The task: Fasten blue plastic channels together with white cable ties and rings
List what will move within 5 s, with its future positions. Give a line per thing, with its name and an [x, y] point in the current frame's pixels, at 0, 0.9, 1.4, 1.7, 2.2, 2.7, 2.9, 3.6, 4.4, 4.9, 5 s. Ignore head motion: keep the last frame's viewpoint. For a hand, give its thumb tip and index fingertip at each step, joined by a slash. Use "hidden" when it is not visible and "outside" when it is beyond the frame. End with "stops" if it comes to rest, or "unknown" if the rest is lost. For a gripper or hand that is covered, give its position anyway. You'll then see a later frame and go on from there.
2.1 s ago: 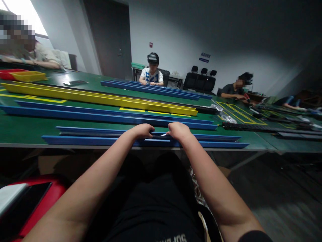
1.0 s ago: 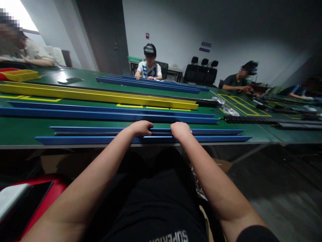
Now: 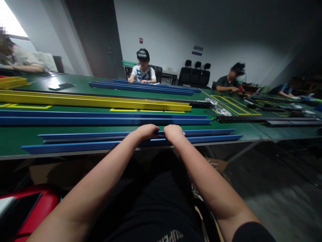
long blue plastic channel: [138, 141] [127, 141] [123, 140] [123, 140] [125, 140] [125, 140] [124, 140] [113, 140] [116, 141] [112, 139] [112, 139]
left hand: [156, 137]/[156, 135] [147, 136]/[145, 135] [143, 135]/[143, 134] [144, 135]/[143, 133] [143, 135]/[144, 133] [153, 135]/[152, 134] [151, 135]/[151, 135] [141, 135]/[140, 134] [143, 136]/[144, 134] [153, 136]/[155, 134] [153, 136]/[154, 134]
right hand: [168, 132]/[167, 133] [160, 135]/[164, 132] [162, 135]/[165, 130] [164, 132]/[164, 132] [165, 132]/[164, 132] [164, 131]/[163, 132] [164, 132]/[163, 132] [159, 136]/[162, 131] [163, 132]/[162, 132] stops

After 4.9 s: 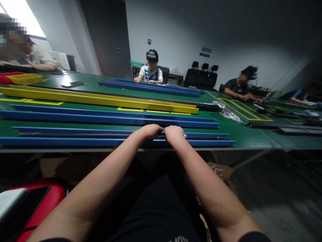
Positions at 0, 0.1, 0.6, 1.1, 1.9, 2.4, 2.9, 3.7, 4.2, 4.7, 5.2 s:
long blue plastic channel: [119, 138] [119, 138] [108, 139] [106, 139] [106, 140] [92, 140] [91, 139] [92, 139] [93, 139] [81, 139] [81, 139]
left hand: [159, 137]/[161, 135] [159, 137]/[160, 136] [149, 137]/[149, 135] [150, 137]/[150, 136] [164, 137]/[163, 136] [149, 137]/[150, 135] [152, 137]/[151, 135] [163, 137]/[162, 136] [164, 137]/[161, 136] [154, 136]/[152, 135] [161, 138]/[160, 135]
right hand: [169, 133]/[168, 133] [168, 135]/[169, 133] [170, 139]/[172, 134] [172, 135]/[171, 134] [173, 135]/[172, 134] [172, 138]/[173, 135] [173, 134]/[171, 134] [171, 137]/[173, 135] [176, 137]/[178, 134] [172, 135]/[171, 133] [172, 134]/[170, 133]

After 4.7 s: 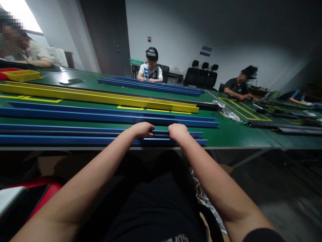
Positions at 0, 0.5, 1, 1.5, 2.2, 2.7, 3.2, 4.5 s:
long blue plastic channel: [80, 136] [80, 136] [79, 136] [52, 137] [58, 137] [55, 136] [42, 136] [38, 135]
left hand: [154, 135]/[152, 134] [162, 137]/[160, 134] [161, 136]/[159, 134] [152, 136]/[150, 134] [158, 136]/[156, 133] [162, 136]/[160, 135] [151, 136]/[149, 134] [160, 137]/[159, 135]
right hand: [172, 134]/[171, 132] [172, 133]/[170, 132] [168, 135]/[170, 133] [167, 136]/[170, 133] [170, 133]/[169, 133] [169, 134]/[171, 133] [166, 137]/[170, 133] [169, 136]/[174, 131]

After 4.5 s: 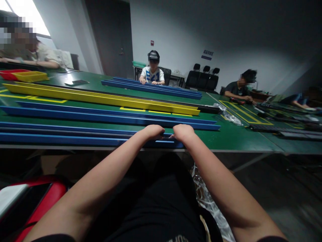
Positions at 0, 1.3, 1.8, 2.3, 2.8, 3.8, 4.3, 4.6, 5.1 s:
long blue plastic channel: [45, 134] [41, 135] [24, 135] [21, 135] [21, 135] [21, 135] [22, 135] [20, 136] [17, 135]
right hand: [171, 137]/[175, 133] [169, 137]/[171, 136] [165, 138]/[167, 137] stops

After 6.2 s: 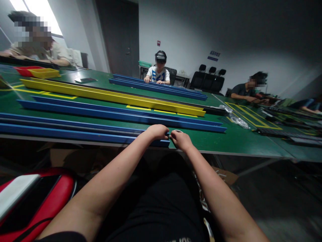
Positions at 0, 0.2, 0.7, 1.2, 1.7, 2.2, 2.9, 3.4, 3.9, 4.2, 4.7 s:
white tape ring: [178, 132] [178, 132] [178, 132] [178, 133] [177, 132] [178, 132] [178, 132] [179, 133] [180, 131] [181, 130] [183, 128]
right hand: [171, 137]/[172, 136] [170, 137]/[172, 137] [170, 136]/[172, 137] [170, 136]/[172, 137] [170, 136]/[172, 137] [170, 136]/[171, 136] [170, 136]/[172, 136] [170, 136]/[172, 135] [172, 134]/[173, 132] stops

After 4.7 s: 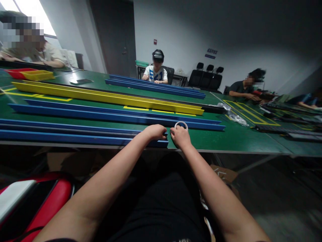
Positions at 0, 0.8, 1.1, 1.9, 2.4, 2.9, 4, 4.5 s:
long blue plastic channel: [32, 132] [28, 131] [29, 132] [26, 132] [22, 131] stops
right hand: [171, 132]/[171, 131] [168, 138]/[167, 137] [168, 137]/[168, 137] [168, 138]/[168, 138] [169, 139]/[169, 139] [175, 132]/[175, 134] [174, 133]/[174, 134] [171, 136]/[171, 137]

